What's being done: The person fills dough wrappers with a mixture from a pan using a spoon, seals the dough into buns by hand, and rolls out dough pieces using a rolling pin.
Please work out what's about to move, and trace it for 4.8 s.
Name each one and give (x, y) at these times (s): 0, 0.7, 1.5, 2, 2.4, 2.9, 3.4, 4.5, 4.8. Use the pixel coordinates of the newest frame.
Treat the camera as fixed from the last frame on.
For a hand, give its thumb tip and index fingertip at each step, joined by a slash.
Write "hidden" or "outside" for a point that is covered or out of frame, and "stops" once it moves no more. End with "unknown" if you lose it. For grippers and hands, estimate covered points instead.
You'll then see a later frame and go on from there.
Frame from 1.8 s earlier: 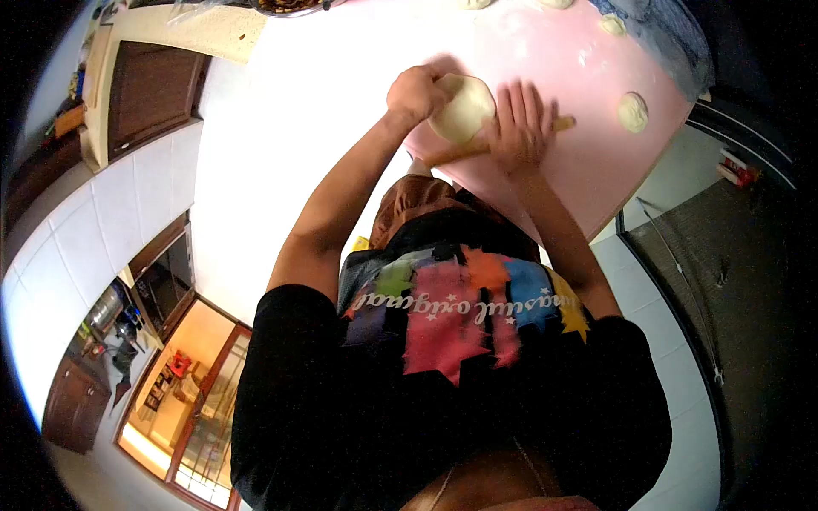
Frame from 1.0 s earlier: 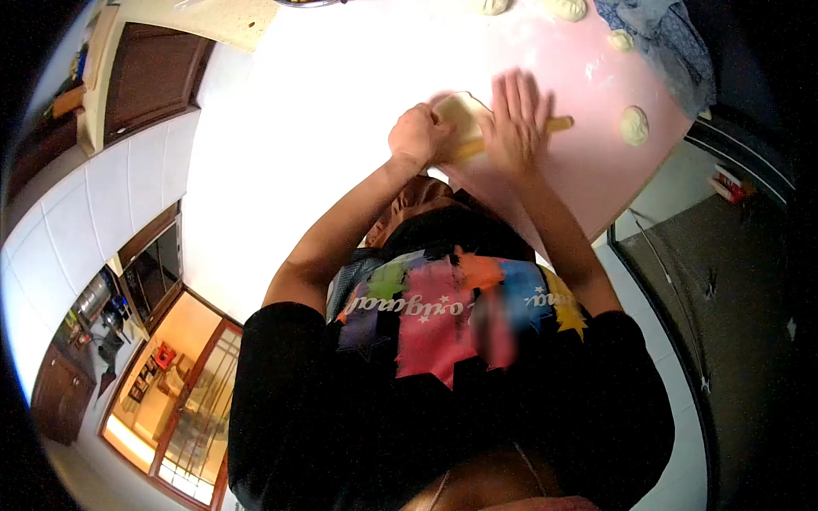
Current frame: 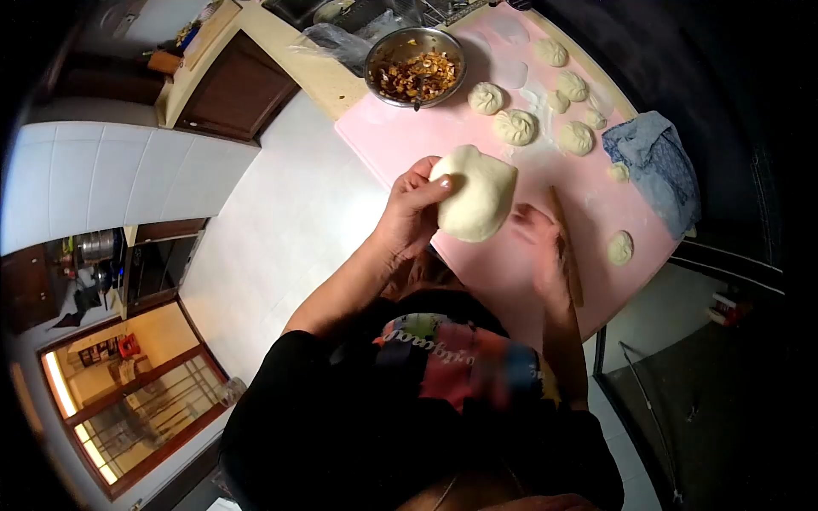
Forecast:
round dough wrapper / filled bun: (474, 193) (341, 134) (365, 108) (365, 105) (364, 103) (353, 88) (394, 52) (364, 98) (363, 93)
metal spoon: (417, 95) (394, 72) (425, 75) (411, 82) (410, 84) (421, 71) (393, 40) (418, 91) (428, 91)
left hand: (455, 180)/(457, 166) (326, 101)/(367, 97) (335, 90)/(376, 84) (335, 87)/(377, 83) (336, 82)/(377, 80) (319, 70)/(361, 72) (358, 42)/(398, 33) (336, 77)/(373, 81) (331, 76)/(372, 75)
right hand: (532, 231)/(531, 208) (403, 76)/(415, 70) (442, 78)/(437, 70) (426, 87)/(424, 86) (427, 89)/(425, 91) (437, 76)/(435, 76) (420, 66)/(412, 48) (433, 98)/(432, 99) (441, 99)/(440, 98)

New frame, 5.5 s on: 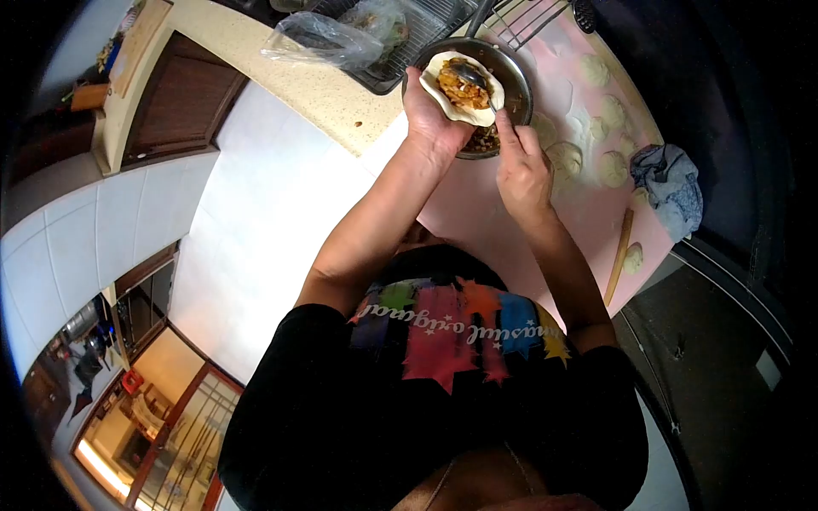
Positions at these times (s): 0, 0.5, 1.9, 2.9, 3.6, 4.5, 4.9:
round dough wrapper / filled bun: (463, 88) (452, 87) (460, 90) (472, 98) (482, 109) (480, 119) (489, 84)
metal spoon: (482, 88) (516, 94) hidden hidden hidden hidden hidden
left hand: (410, 67)/(461, 53) (400, 64)/(453, 53) (406, 59)/(467, 50) (423, 49)/(480, 58) (493, 83)/(494, 77) (507, 100)/(504, 90) (498, 66)/(499, 66)
right hand: (509, 141)/(501, 114) (530, 133)/(527, 106) (515, 113)/(516, 98) (522, 95)/(521, 84) (520, 106)/(524, 92) (520, 115)/(524, 90) (521, 105)/(517, 94)

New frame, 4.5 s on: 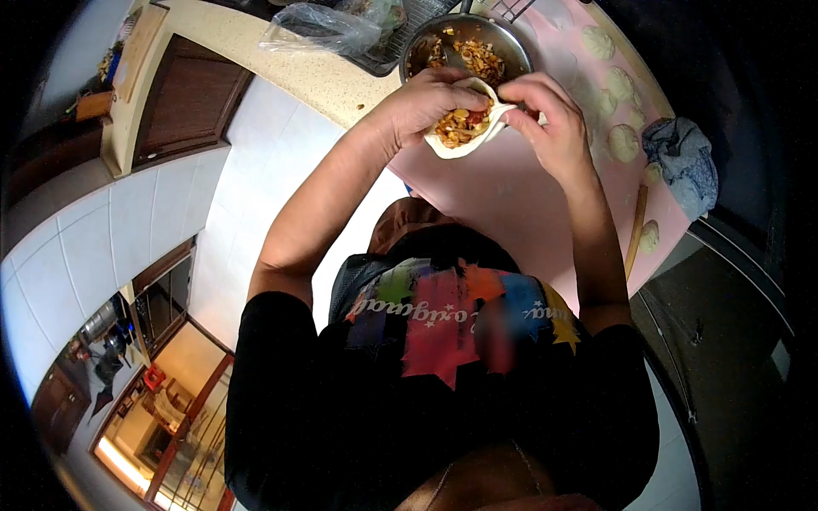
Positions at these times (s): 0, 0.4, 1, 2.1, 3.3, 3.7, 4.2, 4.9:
round dough wrapper / filled bun: (464, 119) (471, 85) (471, 95) (474, 91) (480, 99) (478, 107) (488, 96) (477, 91)
left hand: (488, 100)/(489, 88) (475, 69)/(480, 66) (486, 88)/(480, 72) (487, 68)/(488, 57) (492, 85)/(501, 69) (491, 88)/(500, 77) (496, 80)/(508, 68) (442, 29)/(506, 63)

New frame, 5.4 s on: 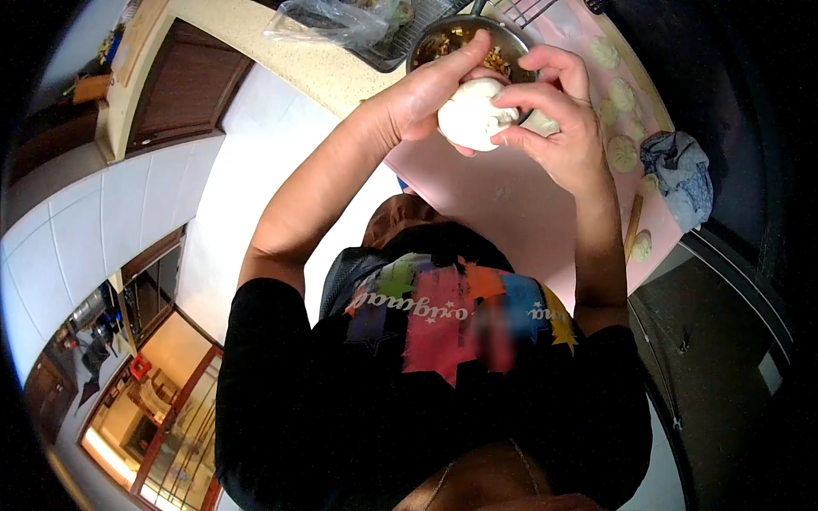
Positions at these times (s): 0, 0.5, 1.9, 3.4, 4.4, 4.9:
round dough wrapper / filled bun: (477, 114) (479, 81) (568, 217) (618, 198) stops
lump of dough: (607, 112) (607, 112) (607, 112) (612, 109) (552, 214) (552, 222)
round white paper liner: hidden hidden (653, 150) (638, 118) (560, 179) (560, 179)
small dough scrap: (648, 185) (648, 185) (648, 185) hidden (573, 219) hidden
left hand: (480, 36)/(513, 94) (424, 25)/(498, 50) (514, 189)/(514, 223) (619, 117)/(609, 103) (556, 214)/(551, 204) (558, 230)/(551, 212)
right hand: (503, 122)/(510, 102) (524, 97)/(535, 85) (558, 213)/(573, 193) (646, 131)/(652, 127) (574, 230)/(578, 201) (581, 223)/(593, 206)

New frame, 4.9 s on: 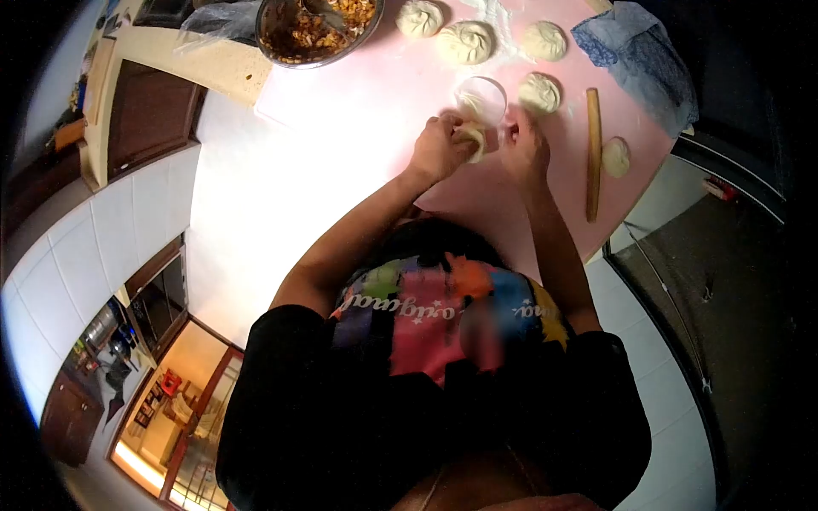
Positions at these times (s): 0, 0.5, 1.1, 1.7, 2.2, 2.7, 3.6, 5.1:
lump of dough: (469, 141) (470, 142) (475, 149) (475, 149) (475, 149) (475, 149) (475, 149) (494, 146)
round white paper liner: (481, 98) (495, 80) (470, 101) (479, 94) (481, 96) (483, 95) (305, 103) hidden
left hand: (473, 146)/(464, 128) (474, 134)/(456, 128) (437, 91)/(457, 95) (458, 101)/(476, 104) (459, 105)/(478, 110) (452, 112)/(472, 114) (277, 105)/(288, 108) (476, 141)/(468, 133)
right hand: (501, 130)/(513, 106) (518, 97)/(511, 83) (503, 130)/(490, 117) (492, 115)/(498, 94) (485, 113)/(489, 95) (532, 101)/(518, 94) (499, 97)/(496, 116) (505, 147)/(508, 137)

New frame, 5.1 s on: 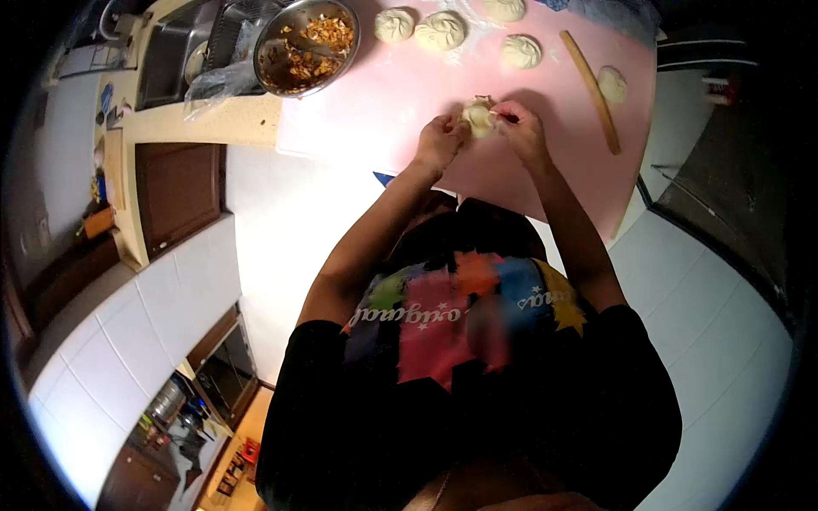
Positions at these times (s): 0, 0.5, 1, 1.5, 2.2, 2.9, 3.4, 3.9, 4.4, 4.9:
wooden rolling pin: (593, 91) (593, 91) (593, 91) (593, 91) (593, 91) (592, 74) (582, 91) (469, 117) (473, 142) (495, 95)
lump of dough: (478, 119) (480, 115) (488, 131) (475, 110) (459, 98) hidden hidden (466, 123) (467, 121) (476, 132)
small dough piece: hidden hidden hidden (535, 71) (542, 18) stops
left hand: (464, 124)/(456, 121) (481, 132)/(467, 113) (486, 150)/(481, 119) (471, 112)/(472, 102) (471, 96)/(448, 65) (478, 115)/(465, 88) (496, 101)/(492, 68) (448, 106)/(431, 76) (448, 160)/(441, 139) (454, 114)/(445, 98)
right hand: (494, 120)/(493, 109) (486, 126)/(487, 100) (498, 117)/(494, 112) (555, 64)/(539, 60) (555, 21)/(554, 12) (576, 87)/(589, 73) (580, 95)/(593, 90) (476, 101)/(479, 69) (475, 119)/(477, 94) (560, 43)/(564, 40)

